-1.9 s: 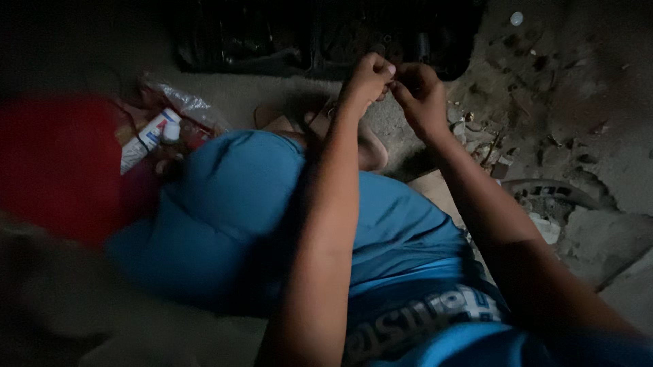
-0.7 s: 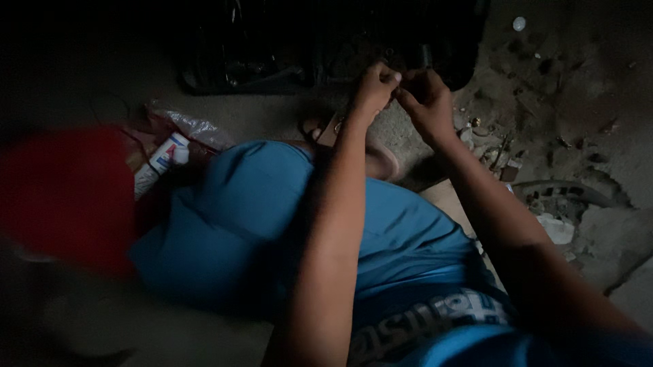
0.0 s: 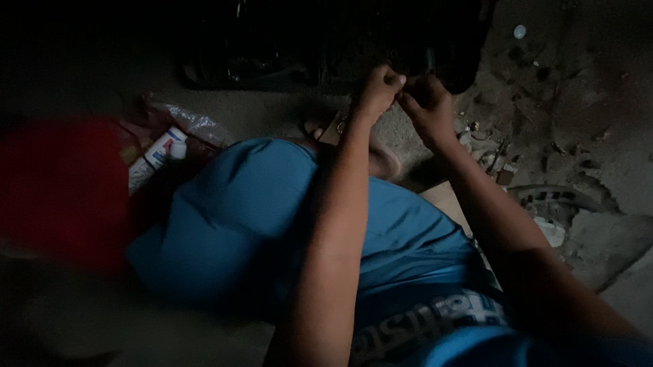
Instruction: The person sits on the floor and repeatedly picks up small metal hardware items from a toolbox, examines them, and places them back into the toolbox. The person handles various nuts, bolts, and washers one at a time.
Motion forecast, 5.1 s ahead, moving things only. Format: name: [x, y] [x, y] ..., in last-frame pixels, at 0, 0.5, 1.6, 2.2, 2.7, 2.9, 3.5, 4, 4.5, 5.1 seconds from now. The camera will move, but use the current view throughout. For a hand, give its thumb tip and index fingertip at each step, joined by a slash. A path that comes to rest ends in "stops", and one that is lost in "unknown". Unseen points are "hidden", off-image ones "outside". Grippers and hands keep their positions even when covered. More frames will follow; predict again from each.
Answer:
small metal bolt: [401, 90] [396, 91] [383, 47] [384, 46] hidden hidden hidden hidden hidden hidden
left hand: [403, 76]/[398, 82] [400, 78]/[390, 74] [380, 98]/[375, 96] [375, 97]/[375, 100] [380, 98]/[378, 96] [383, 99]/[380, 92] [398, 116]/[403, 75] [421, 139]/[439, 97] [445, 151]/[466, 108] [460, 149]/[453, 141]
right hand: [402, 95]/[407, 85] [394, 90]/[400, 83] [386, 53]/[381, 40] [388, 50]/[385, 40] [389, 60]/[389, 52] [401, 80]/[398, 72] [428, 119]/[431, 108] [457, 146]/[461, 136] [465, 170]/[471, 162] [488, 170]/[490, 166]

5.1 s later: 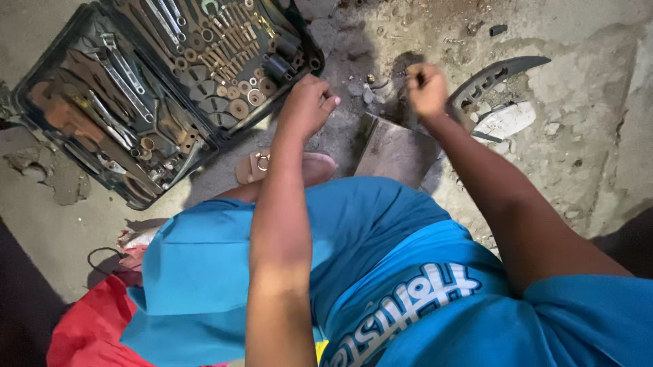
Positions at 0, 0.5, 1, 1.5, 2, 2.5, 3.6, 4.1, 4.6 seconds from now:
small metal nut: hidden hidden [478, 32] [451, 41] [371, 75] [355, 89] hidden hidden hidden
left hand: [338, 102]/[328, 99] [337, 102]/[329, 95] [339, 102]/[330, 97] [339, 95]/[329, 93] [371, 84]/[366, 72] [352, 89]/[348, 89] [330, 85]/[323, 88] [332, 88]/[324, 91] [325, 82]/[320, 86]
right hand: [416, 81]/[412, 77] [479, 39]/[489, 23] [485, 32]/[483, 35] [459, 42]/[460, 46] [383, 71]/[381, 72] [361, 91]/[358, 90] [368, 25]/[378, 18] [373, 16]/[375, 20] [331, 68]/[329, 78]

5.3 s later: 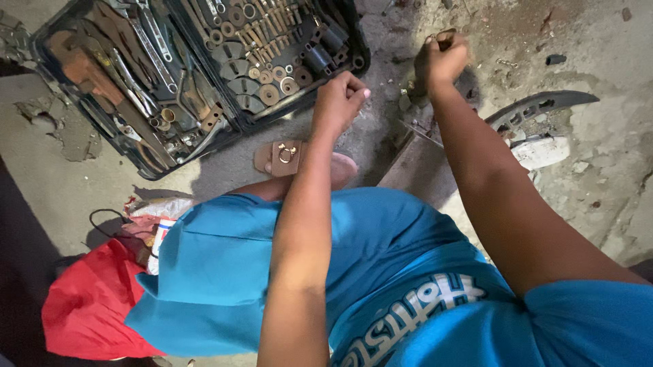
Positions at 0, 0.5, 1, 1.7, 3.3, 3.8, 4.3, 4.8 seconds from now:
left hand: [367, 91]/[361, 89] [351, 75]/[354, 67] [341, 78]/[344, 75] [327, 76]/[330, 71] [331, 78]/[335, 77] [310, 100]/[309, 100] [307, 114]/[307, 99] [306, 104]/[307, 98]
right hand: [433, 40]/[440, 41] [376, 81]/[377, 79] [366, 58]/[369, 52] [369, 53]/[372, 42] outside [279, 64]/[276, 54] [205, 96]/[180, 85] [196, 111]/[170, 117]

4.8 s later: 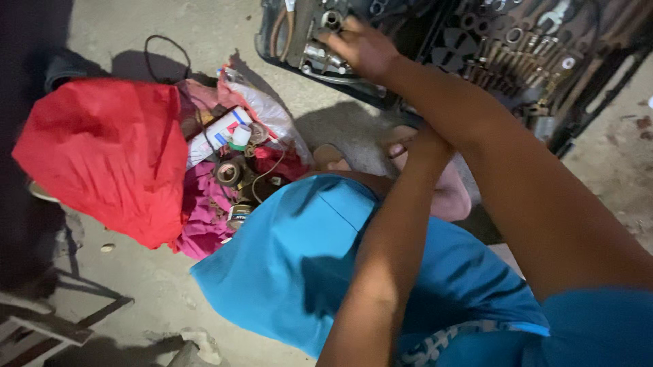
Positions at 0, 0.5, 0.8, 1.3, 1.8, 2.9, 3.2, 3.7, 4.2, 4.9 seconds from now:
left hand: [448, 129]/[449, 121] [437, 125]/[437, 123] [435, 130]/[434, 130] [508, 154]/[515, 154] [556, 177]/[561, 179] [565, 192]/[556, 188] [574, 197]/[563, 194] [570, 201]/[561, 196] [569, 202]/[562, 197] [570, 201]/[555, 197]
right hand: [348, 47]/[321, 32] [396, 45]/[397, 1] [488, 117]/[506, 92] [536, 204]/[554, 198] [525, 209]/[544, 201] [613, 198]/[630, 190] [617, 220]/[632, 221] [570, 213]/[571, 200] [556, 208]/[568, 203] [587, 260]/[589, 256]

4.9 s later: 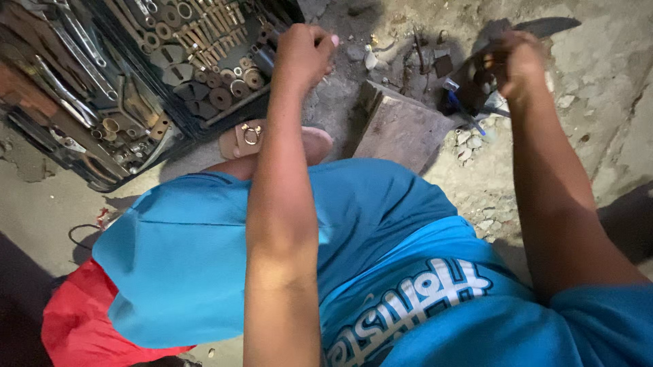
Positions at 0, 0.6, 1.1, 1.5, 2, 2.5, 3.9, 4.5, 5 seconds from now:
left hand: [336, 37]/[332, 46] [336, 44]/[332, 53] [336, 42]/[331, 50] [333, 45]/[332, 51] [331, 50]/[339, 48] [338, 49]/[340, 50] [340, 44]/[339, 48] [347, 45]/[347, 48] [346, 49]/[342, 56]
right hand: [499, 45]/[498, 38] [423, 66]/[424, 57] [437, 67]/[437, 60] [499, 46]/[499, 42] [507, 61]/[508, 62] [471, 90]/[478, 82] outside outside outside

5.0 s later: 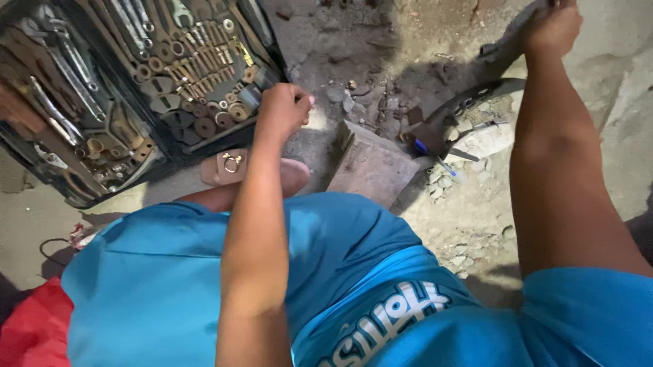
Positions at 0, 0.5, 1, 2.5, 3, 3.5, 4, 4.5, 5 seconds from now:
dark flat metal plate: hidden [519, 19] [463, 42] hidden hidden hidden [324, 44] [269, 61] [265, 75]
left hand: [311, 99]/[309, 104] [311, 104]/[308, 109] [310, 99]/[308, 103] [298, 92]/[298, 94] [296, 91]/[297, 92] [299, 90]/[300, 92] [294, 93]/[295, 92] [257, 81]/[254, 78] [278, 90]/[282, 86]
right hand: [551, 7]/outside [535, 17]/[535, 20] [492, 37]/[488, 45] unknown

